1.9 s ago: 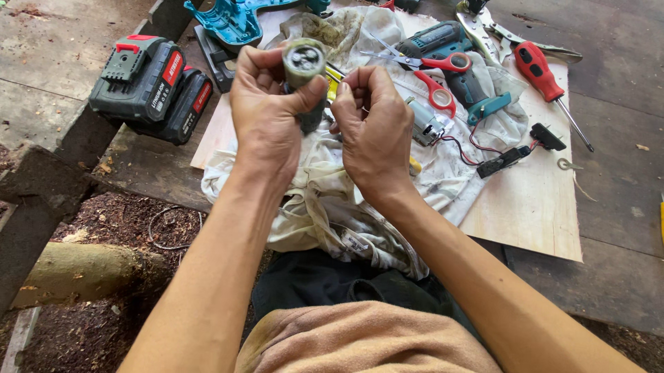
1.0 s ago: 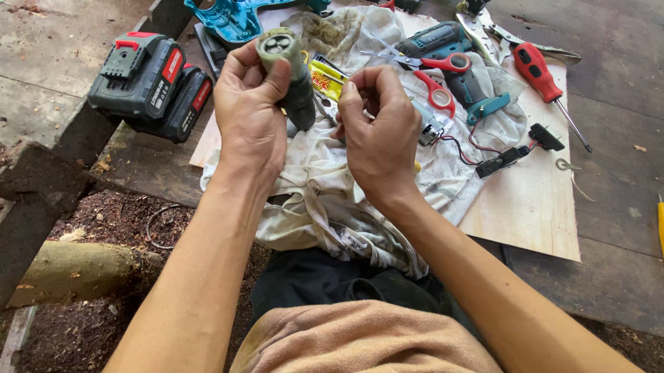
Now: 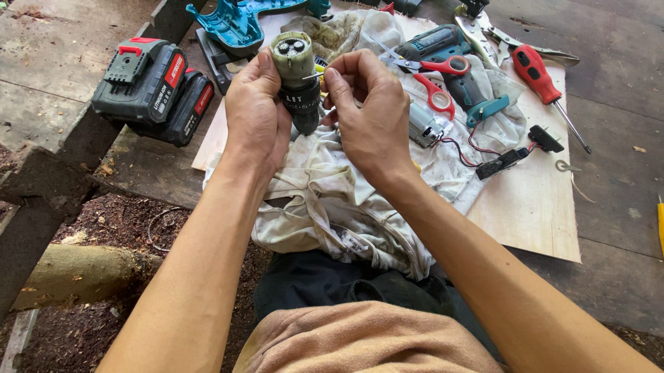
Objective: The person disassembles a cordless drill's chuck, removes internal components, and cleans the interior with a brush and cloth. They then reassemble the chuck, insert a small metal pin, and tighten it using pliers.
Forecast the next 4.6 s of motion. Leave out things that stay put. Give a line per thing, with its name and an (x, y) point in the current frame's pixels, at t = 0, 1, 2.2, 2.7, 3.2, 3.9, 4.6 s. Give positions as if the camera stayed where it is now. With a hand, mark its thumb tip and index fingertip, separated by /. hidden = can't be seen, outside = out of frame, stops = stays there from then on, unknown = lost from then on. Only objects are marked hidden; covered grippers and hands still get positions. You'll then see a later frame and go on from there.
black drill chuck and gearbox assembly: (298, 85) (299, 83) (298, 83) (312, 81) (312, 81) (311, 82) (293, 101)
small metal pin: (313, 76) (316, 71) (316, 73) (336, 61) (331, 58) (336, 58) (301, 63)
pliers with yellow and gray handles: (353, 146) (353, 146) (353, 146) (353, 146) (353, 146) (353, 146) (348, 111)
left hand: (262, 50)/(292, 44) (263, 48)/(294, 40) (264, 46)/(296, 49) (287, 47)/(309, 40) (303, 46)/(315, 43) (293, 48)/(316, 51) (249, 58)/(290, 63)
right hand: (327, 72)/(327, 76) (331, 67)/(329, 70) (328, 70)/(322, 75) (349, 55)/(343, 59) (344, 55)/(339, 49) (358, 68)/(354, 58) (337, 128)/(364, 114)

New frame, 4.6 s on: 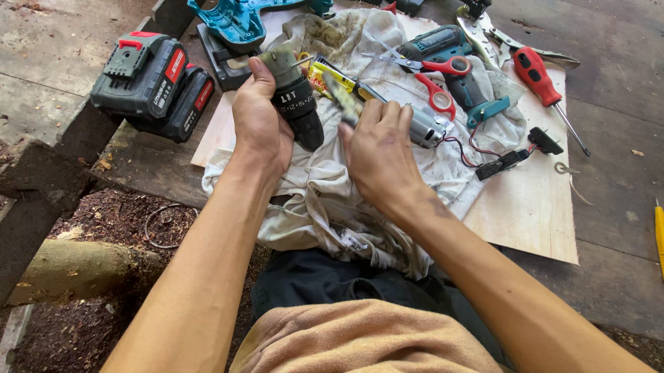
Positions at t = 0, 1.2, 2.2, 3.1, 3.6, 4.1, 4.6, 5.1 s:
black drill chuck and gearbox assembly: (295, 99) (302, 102) (317, 104) (321, 108) (322, 109) (309, 109) stops
small metal pin: (303, 61) (311, 65) hidden hidden hidden (321, 76) (320, 73) hidden
pliers with yellow and gray handles: (351, 109) (347, 112) (349, 121) (351, 128) (351, 128) (349, 127) (361, 118) (356, 126)
left hand: (251, 56)/(292, 61) (264, 57)/(303, 64) (296, 61)/(309, 63) (308, 60)/(309, 70) (311, 60)/(312, 71) (277, 70)/(309, 75) stops
right hand: (338, 127)/(365, 112) (350, 86)/(346, 62) (353, 94)/(343, 75) (351, 101)/(340, 84) (350, 101)/(340, 85) (354, 102)/(342, 86) (347, 102)/(343, 78) (363, 95)/(347, 79)

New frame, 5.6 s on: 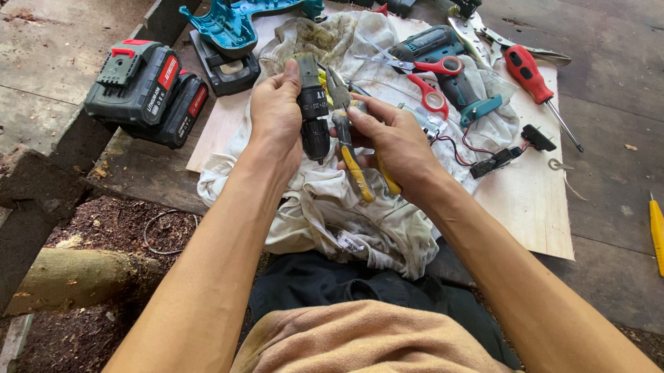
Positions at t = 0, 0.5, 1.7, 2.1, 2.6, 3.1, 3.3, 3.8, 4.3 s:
black drill chuck and gearbox assembly: (313, 107) (314, 109) (306, 110) (305, 110) (307, 110) (303, 110) (304, 110) (297, 114) (289, 107)
pliers with yellow and gray handles: (353, 130) (355, 130) (355, 133) (355, 132) (353, 127) (352, 134) (350, 132) (354, 135) (346, 149)
left hand: (291, 58)/(314, 75) (293, 61)/(314, 77) (272, 72)/(303, 79) (272, 73)/(303, 80) (275, 72)/(306, 81) (269, 72)/(301, 79) (270, 71)/(302, 78) (258, 76)/(291, 74) (258, 54)/(287, 63)
right hand: (353, 112)/(338, 102) (360, 111)/(344, 95) (360, 113)/(341, 98) (359, 112)/(341, 95) (358, 106)/(341, 91) (355, 115)/(336, 99) (357, 115)/(338, 98) (346, 124)/(348, 91) (321, 158)/(340, 109)

